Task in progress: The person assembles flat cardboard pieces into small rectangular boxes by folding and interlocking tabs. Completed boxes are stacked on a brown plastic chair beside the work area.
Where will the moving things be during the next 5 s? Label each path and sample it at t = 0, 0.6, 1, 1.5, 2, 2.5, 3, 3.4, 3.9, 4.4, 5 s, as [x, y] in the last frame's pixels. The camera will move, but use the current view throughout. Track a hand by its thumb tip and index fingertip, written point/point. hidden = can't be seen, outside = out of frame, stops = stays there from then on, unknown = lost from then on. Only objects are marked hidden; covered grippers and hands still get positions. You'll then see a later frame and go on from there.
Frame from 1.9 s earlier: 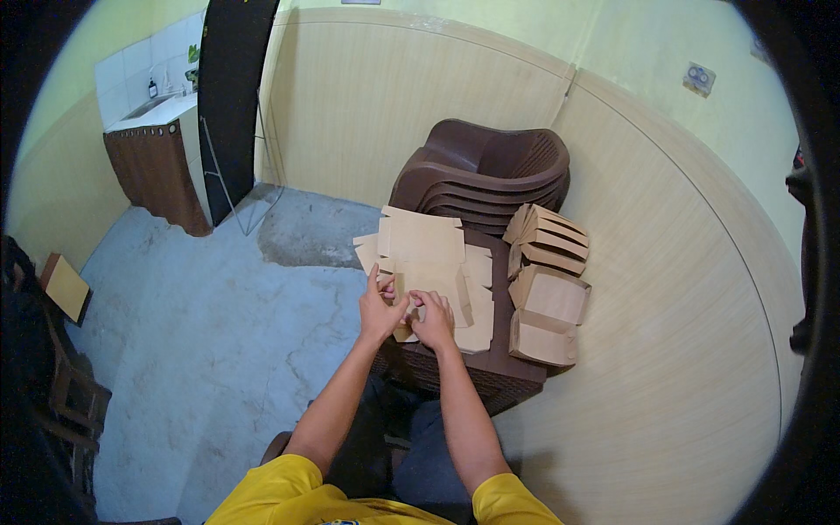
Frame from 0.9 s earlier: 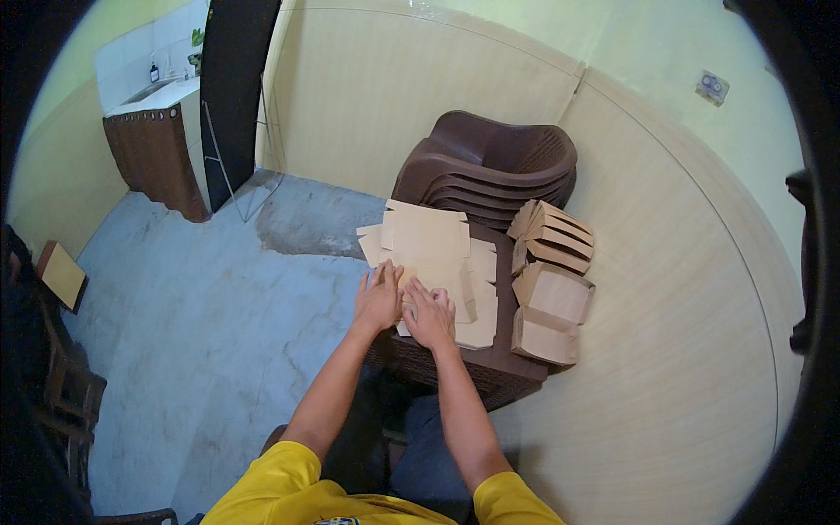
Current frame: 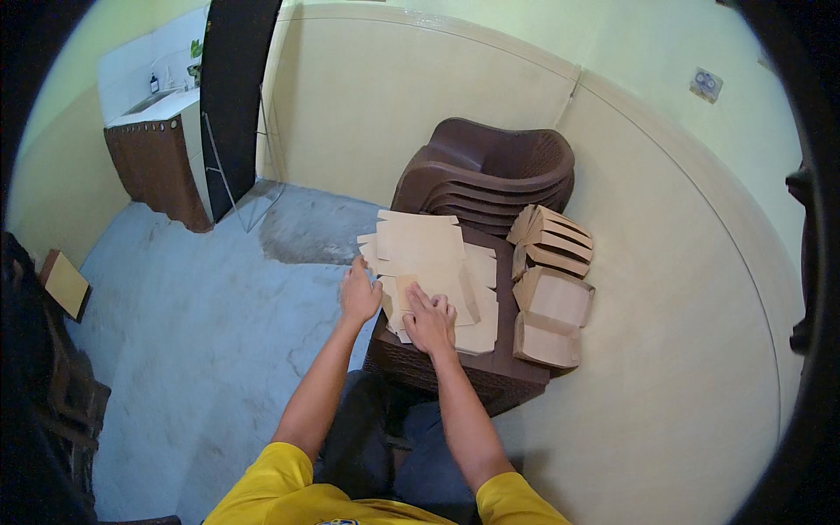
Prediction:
brown cardboard box blank: [425, 268] [426, 268] [426, 268] [427, 266] [428, 264] [425, 266] [452, 289] stops
stack of flat cardboard blanks: [478, 304] [478, 304] [478, 304] [478, 304] [478, 304] [478, 304] [447, 285] [449, 253] stops
left hand: [382, 286]/[366, 260] [405, 284]/[389, 248] [407, 288]/[400, 264] [407, 289]/[400, 267] [406, 286]/[391, 256] [397, 282]/[361, 260] [400, 274]/[397, 251] [439, 311]/[445, 294] [465, 321]/[463, 300] stops
right hand: [408, 318]/[410, 290] [405, 318]/[411, 296] [406, 318]/[408, 292] [404, 319]/[407, 291] [404, 319]/[408, 290] [404, 317]/[409, 289] [425, 337]/[437, 317] [480, 310]/[484, 304] [486, 285]/[489, 292] [482, 288]/[478, 282] [473, 308]/[483, 300]

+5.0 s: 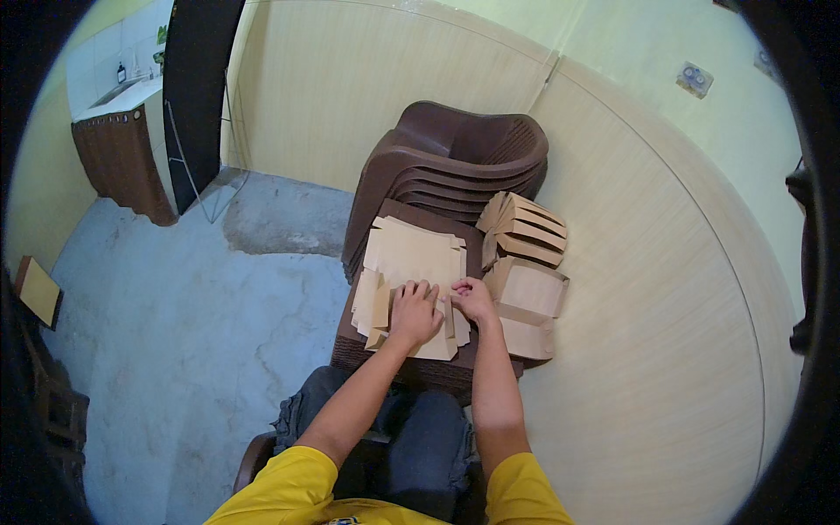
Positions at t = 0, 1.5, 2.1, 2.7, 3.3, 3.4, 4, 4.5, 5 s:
brown cardboard box blank: [415, 280] [400, 306] [399, 312] [401, 306] stops
left hand: [438, 311]/[435, 287] [428, 288]/[433, 275] [431, 291]/[433, 278] [427, 289]/[427, 270] [432, 290]/[430, 266] [431, 290]/[430, 266] [429, 282]/[418, 263] [434, 290]/[406, 267] [430, 285]/[406, 252]
right hand: [443, 299]/[453, 290] [449, 283]/[449, 273] [437, 297]/[442, 289] [439, 270]/[451, 273] [444, 270]/[440, 257] [442, 272]/[437, 260] [432, 267]/[439, 249] [432, 263]/[424, 255] [430, 267]/[426, 262]

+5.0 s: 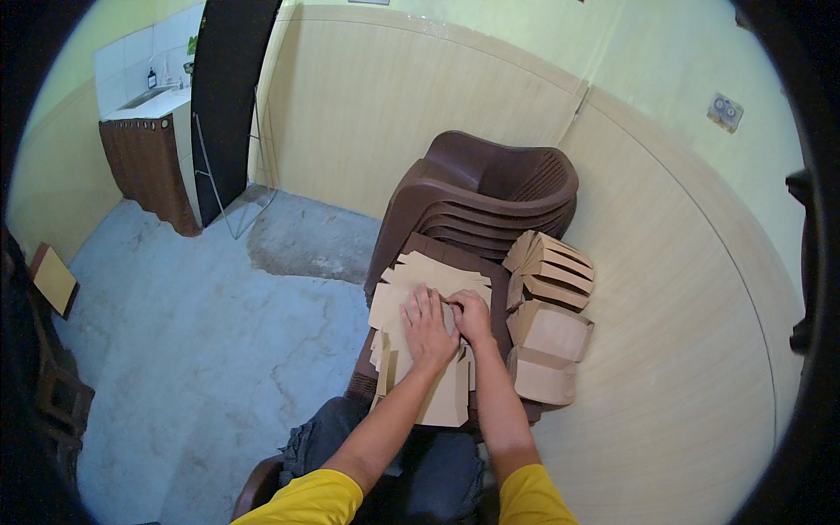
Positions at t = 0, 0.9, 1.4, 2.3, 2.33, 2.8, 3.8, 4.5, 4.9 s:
brown cardboard box blank: [420, 341] [420, 345] [420, 348] [422, 347] [422, 347] [435, 314] stops
left hand: [452, 324]/[430, 289] [393, 291]/[393, 290] [397, 303]/[411, 295] [377, 317]/[396, 298] [376, 318]/[395, 298] [368, 335]/[370, 307] [381, 327]/[380, 313] [382, 355]/[373, 344] [389, 349]/[385, 338]
right hand: [454, 305]/[449, 300] [453, 308]/[447, 302] [447, 315]/[441, 300] [465, 306]/[463, 308] [466, 305]/[464, 306] [489, 290]/[488, 282] [402, 355]/[408, 341] [414, 355]/[410, 340] [414, 352]/[412, 342]

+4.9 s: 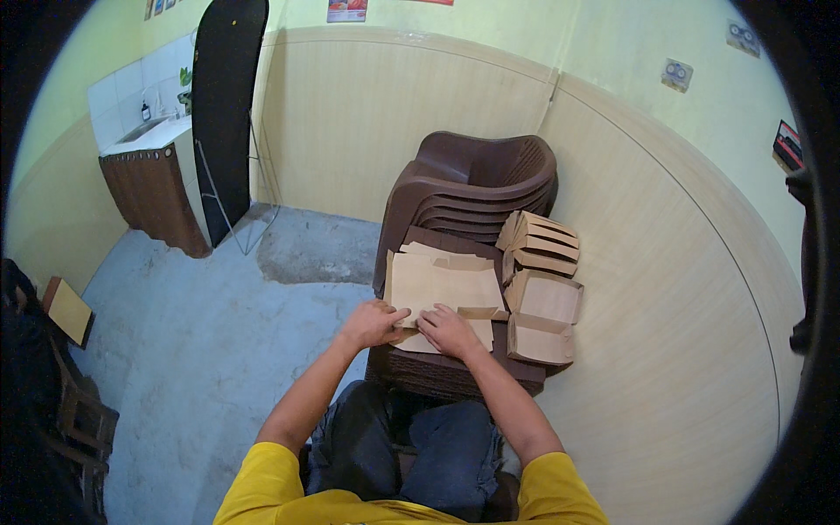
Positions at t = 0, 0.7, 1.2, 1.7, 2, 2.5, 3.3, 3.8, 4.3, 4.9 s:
brown cardboard box blank: [441, 289] [414, 280] [407, 289] [406, 290] [405, 291] [408, 294] [410, 296] [425, 286] stops
left hand: [400, 328]/[396, 319] [407, 329]/[402, 327] [432, 329]/[434, 314] [429, 327]/[432, 311] [431, 326]/[431, 312] [433, 341]/[427, 315] [352, 291]/[359, 290] [418, 330]/[422, 303] [446, 365]/[441, 344] [442, 329]/[436, 325]
right hand: [423, 329]/[420, 321] [420, 304]/[436, 293] [439, 324]/[453, 323] [437, 307]/[454, 313] [433, 321]/[453, 322] [450, 306]/[456, 305] [464, 306]/[477, 294] [455, 324]/[465, 309] [443, 322]/[448, 323] [452, 323]/[457, 318]

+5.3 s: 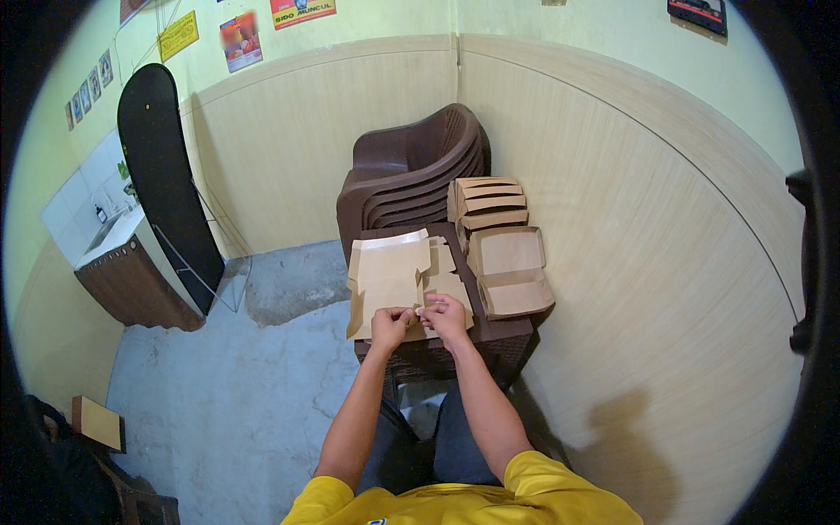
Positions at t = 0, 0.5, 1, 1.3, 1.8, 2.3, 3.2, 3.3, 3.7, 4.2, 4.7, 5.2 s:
left hand: [411, 311]/[410, 312] [412, 313]/[414, 315] [416, 314]/[417, 317] [417, 313]/[416, 316] [414, 311]/[414, 309] [385, 308]/[382, 302] [377, 337]/[360, 326] [380, 337]/[362, 325] [388, 331]/[373, 317] [392, 329]/[375, 318] [393, 332]/[374, 322] [385, 332]/[367, 322]
right hand: [417, 310]/[425, 296] [419, 312]/[425, 304] [422, 313]/[427, 307] [423, 311]/[424, 307] [416, 312]/[417, 308] [433, 300]/[435, 291] [390, 335]/[391, 331] [390, 334]/[390, 331] [396, 326]/[395, 321] [397, 330]/[394, 322] [397, 334]/[392, 327] [394, 338]/[390, 327]

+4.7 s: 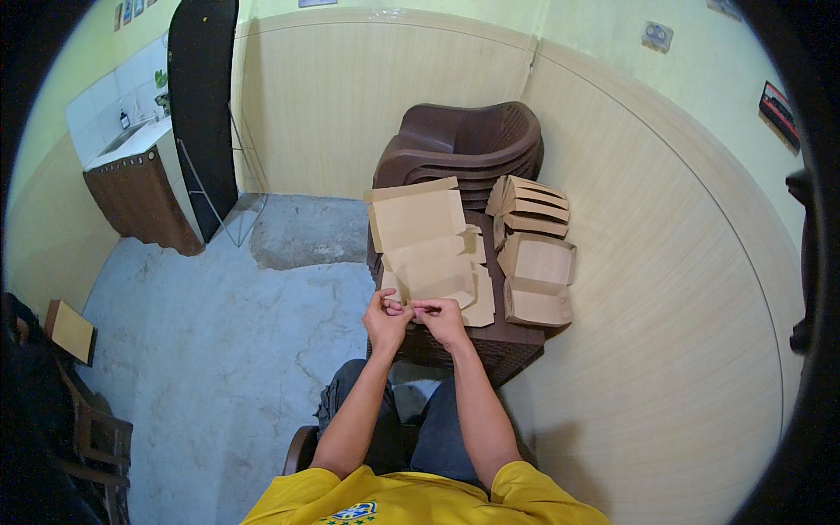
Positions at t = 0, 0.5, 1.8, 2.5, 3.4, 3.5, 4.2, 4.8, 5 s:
brown cardboard box blank: [423, 245] [426, 246] [443, 253] [437, 250] [427, 257] [430, 257] [457, 275] [459, 277] [461, 280]
left hand: [409, 309]/[393, 293] [402, 307]/[385, 292] [406, 313]/[398, 300] [398, 308]/[393, 303] [403, 293]/[394, 290] [406, 295]/[396, 291] stops
right hand: [413, 311]/[410, 303] [409, 315]/[408, 303] [408, 307]/[408, 303] [402, 296]/[411, 296] [410, 297]/[409, 293] [412, 295]/[411, 292] [415, 290]/[413, 288] [411, 298]/[416, 292] [414, 296]/[418, 289]

